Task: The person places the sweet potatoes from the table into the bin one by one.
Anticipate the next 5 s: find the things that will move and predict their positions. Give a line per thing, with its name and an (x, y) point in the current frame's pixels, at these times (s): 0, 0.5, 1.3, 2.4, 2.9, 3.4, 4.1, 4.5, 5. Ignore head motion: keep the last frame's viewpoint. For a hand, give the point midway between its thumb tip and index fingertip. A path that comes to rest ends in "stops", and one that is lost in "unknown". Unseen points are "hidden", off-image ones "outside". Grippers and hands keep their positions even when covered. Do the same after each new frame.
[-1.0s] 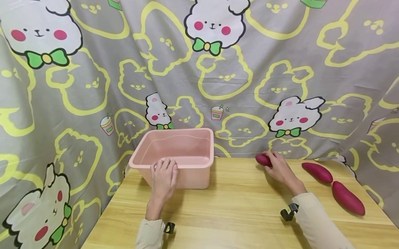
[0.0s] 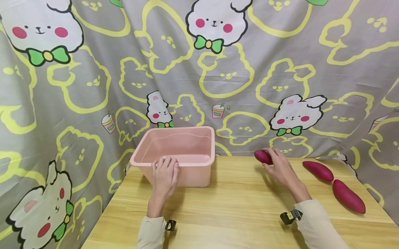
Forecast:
purple sweet potato: (264, 157) (263, 156) (259, 155) (250, 150) (245, 148) (238, 145) (227, 143) (221, 143) (213, 143)
right hand: (265, 157) (263, 157) (259, 155) (250, 152) (244, 149) (238, 146) (227, 145) (220, 145) (213, 145)

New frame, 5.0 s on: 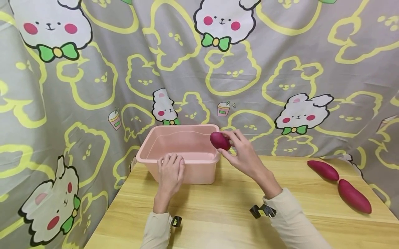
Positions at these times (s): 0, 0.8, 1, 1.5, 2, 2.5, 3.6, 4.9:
purple sweet potato: (220, 141) (210, 142) (208, 143) (205, 145) (203, 148) (203, 152) (202, 152) (209, 155)
right hand: (220, 143) (210, 144) (208, 145) (205, 146) (203, 150) (203, 153) (202, 153) (218, 158)

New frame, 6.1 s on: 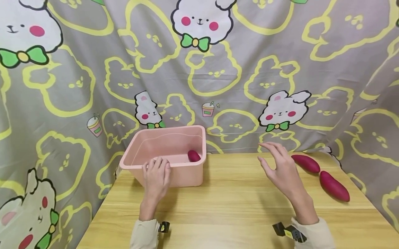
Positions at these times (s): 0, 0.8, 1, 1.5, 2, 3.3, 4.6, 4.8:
purple sweet potato: (334, 187) (334, 187) (334, 187) (334, 187) (334, 187) (334, 183) (335, 180) (336, 177)
right hand: (261, 153) (299, 149) (308, 149) (328, 153) (339, 162) (333, 179) (335, 178) (336, 175)

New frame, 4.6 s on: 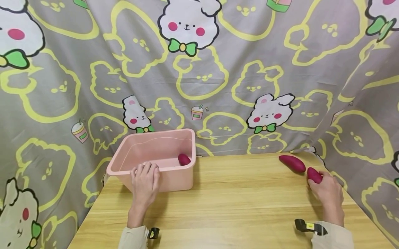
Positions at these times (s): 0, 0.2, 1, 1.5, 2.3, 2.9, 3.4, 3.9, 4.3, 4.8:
purple sweet potato: (317, 178) (318, 176) (320, 166) (317, 162) (304, 159) (293, 158) (283, 158) (275, 157) (266, 159) (257, 160)
right hand: (319, 176) (319, 174) (322, 166) (318, 162) (304, 158) (293, 157) (284, 157) (274, 157) (265, 159) (257, 159)

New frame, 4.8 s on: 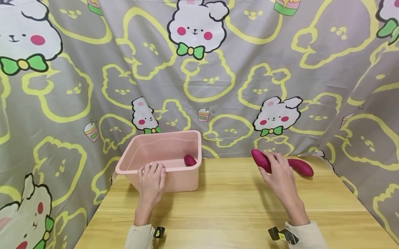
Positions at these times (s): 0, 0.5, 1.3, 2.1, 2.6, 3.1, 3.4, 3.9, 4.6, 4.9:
purple sweet potato: (263, 161) (256, 162) (242, 160) (227, 156) (214, 155) (203, 154) (196, 152) (187, 152) (181, 157) (181, 158)
right hand: (263, 161) (256, 163) (242, 160) (227, 156) (213, 156) (202, 155) (196, 153) (186, 153) (180, 157) (180, 158)

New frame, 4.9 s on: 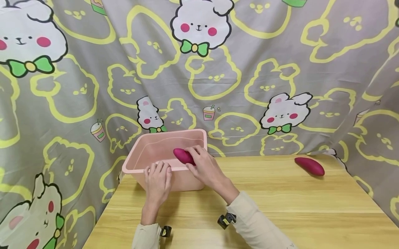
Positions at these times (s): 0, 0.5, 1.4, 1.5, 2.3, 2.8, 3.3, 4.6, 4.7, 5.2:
purple sweet potato: (186, 157) (186, 160) (186, 166) stops
right hand: (185, 158) (187, 159) (211, 161) (215, 160) (247, 152) (260, 149) (269, 149) (293, 155) (296, 156) (304, 161)

